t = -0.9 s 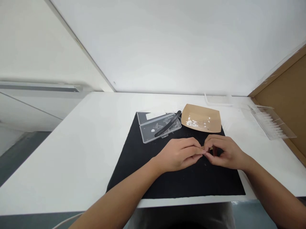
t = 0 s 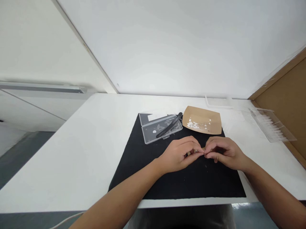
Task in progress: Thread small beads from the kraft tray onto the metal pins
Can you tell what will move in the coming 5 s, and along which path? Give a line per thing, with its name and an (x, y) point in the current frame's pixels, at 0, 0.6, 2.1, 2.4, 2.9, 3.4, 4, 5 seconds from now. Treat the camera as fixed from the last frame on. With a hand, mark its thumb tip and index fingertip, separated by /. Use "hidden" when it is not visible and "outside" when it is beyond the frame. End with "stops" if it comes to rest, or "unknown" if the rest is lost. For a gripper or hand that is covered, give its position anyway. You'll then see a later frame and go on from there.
right hand: (207, 156)/(205, 154) (207, 153)/(207, 154) (208, 150)/(207, 151) (208, 150)/(206, 151) (206, 152)/(206, 152) (206, 151)/(205, 151) (206, 151)/(206, 152) (203, 149)/(208, 153)

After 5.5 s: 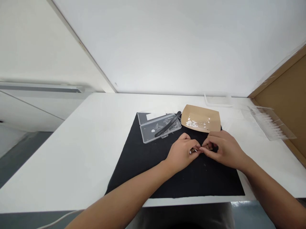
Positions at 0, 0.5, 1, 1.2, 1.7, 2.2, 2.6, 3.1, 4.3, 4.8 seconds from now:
left hand: (200, 151)/(200, 151) (200, 151)/(200, 150) (200, 151)/(200, 150) (200, 152)/(200, 150) (200, 152)/(200, 151) (200, 151)/(200, 150) (200, 152)/(200, 150) (199, 152)/(200, 149) (209, 156)/(206, 153) (206, 152)/(206, 153)
right hand: (203, 148)/(207, 148) (239, 122)/(239, 123) (233, 126)/(234, 125) (231, 129)/(232, 130) (227, 130)/(227, 132) (228, 130)/(229, 133) (230, 132)/(231, 134) (231, 132)/(233, 133) (207, 151)/(208, 151) (208, 152)/(207, 151)

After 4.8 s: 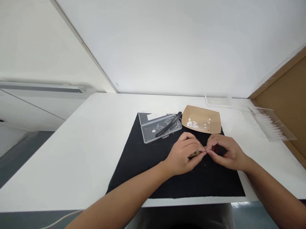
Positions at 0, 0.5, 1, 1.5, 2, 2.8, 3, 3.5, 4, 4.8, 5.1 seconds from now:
left hand: (206, 153)/(206, 154) (205, 153)/(205, 154) (206, 154)/(206, 152) (208, 155)/(204, 144) (206, 151)/(205, 147) stops
right hand: (208, 153)/(208, 152) (209, 155)/(207, 153) (210, 151)/(209, 151) (214, 146)/(212, 146) (212, 147)/(210, 148) (211, 149)/(209, 149) (211, 149)/(209, 149) (211, 151)/(210, 152) (216, 141)/(214, 140) (231, 133)/(233, 133) (229, 131)/(231, 132)

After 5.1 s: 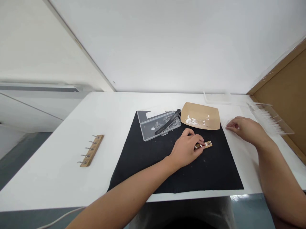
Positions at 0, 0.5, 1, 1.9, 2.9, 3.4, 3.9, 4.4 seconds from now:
left hand: (203, 147)/(203, 144) (202, 147)/(204, 143) (202, 147)/(204, 143) (203, 148)/(203, 143) (207, 148)/(209, 146) stops
right hand: (228, 127)/(229, 129) (227, 126)/(230, 129) (228, 125)/(229, 128) (231, 127)/(233, 128) (212, 147)/(211, 148) (213, 151)/(210, 150) stops

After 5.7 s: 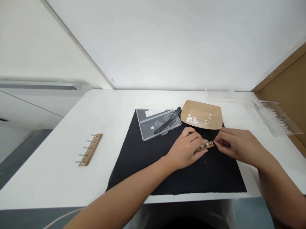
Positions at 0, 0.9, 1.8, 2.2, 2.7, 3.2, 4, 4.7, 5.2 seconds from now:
left hand: (207, 151)/(208, 143) (205, 151)/(206, 146) (205, 151)/(206, 145) (205, 151)/(206, 146) (205, 151)/(206, 144) (205, 151)/(206, 145) (205, 152)/(206, 145) (204, 152)/(204, 145) (203, 152)/(202, 145)
right hand: (219, 142)/(219, 144) (217, 143)/(218, 145) (216, 144)/(218, 146) (216, 143)/(216, 144) (216, 142)/(218, 144) (215, 142)/(217, 143) (214, 144)/(211, 143) (215, 145)/(212, 144) (213, 143)/(216, 145)

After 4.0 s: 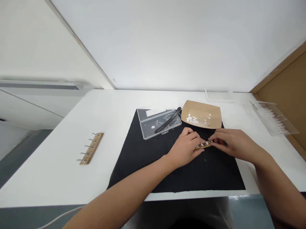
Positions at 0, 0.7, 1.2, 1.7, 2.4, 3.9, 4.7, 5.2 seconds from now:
left hand: (205, 151)/(206, 144) (204, 151)/(203, 144) (203, 151)/(201, 144) (203, 150)/(201, 144) (202, 150)/(200, 144) (191, 150)/(190, 147) (189, 147)/(188, 147) (191, 144)/(190, 145)
right hand: (213, 143)/(210, 142) (214, 144)/(211, 143) (213, 142)/(215, 144) (213, 143)/(217, 145) (213, 143)/(217, 145) (211, 144)/(210, 144) stops

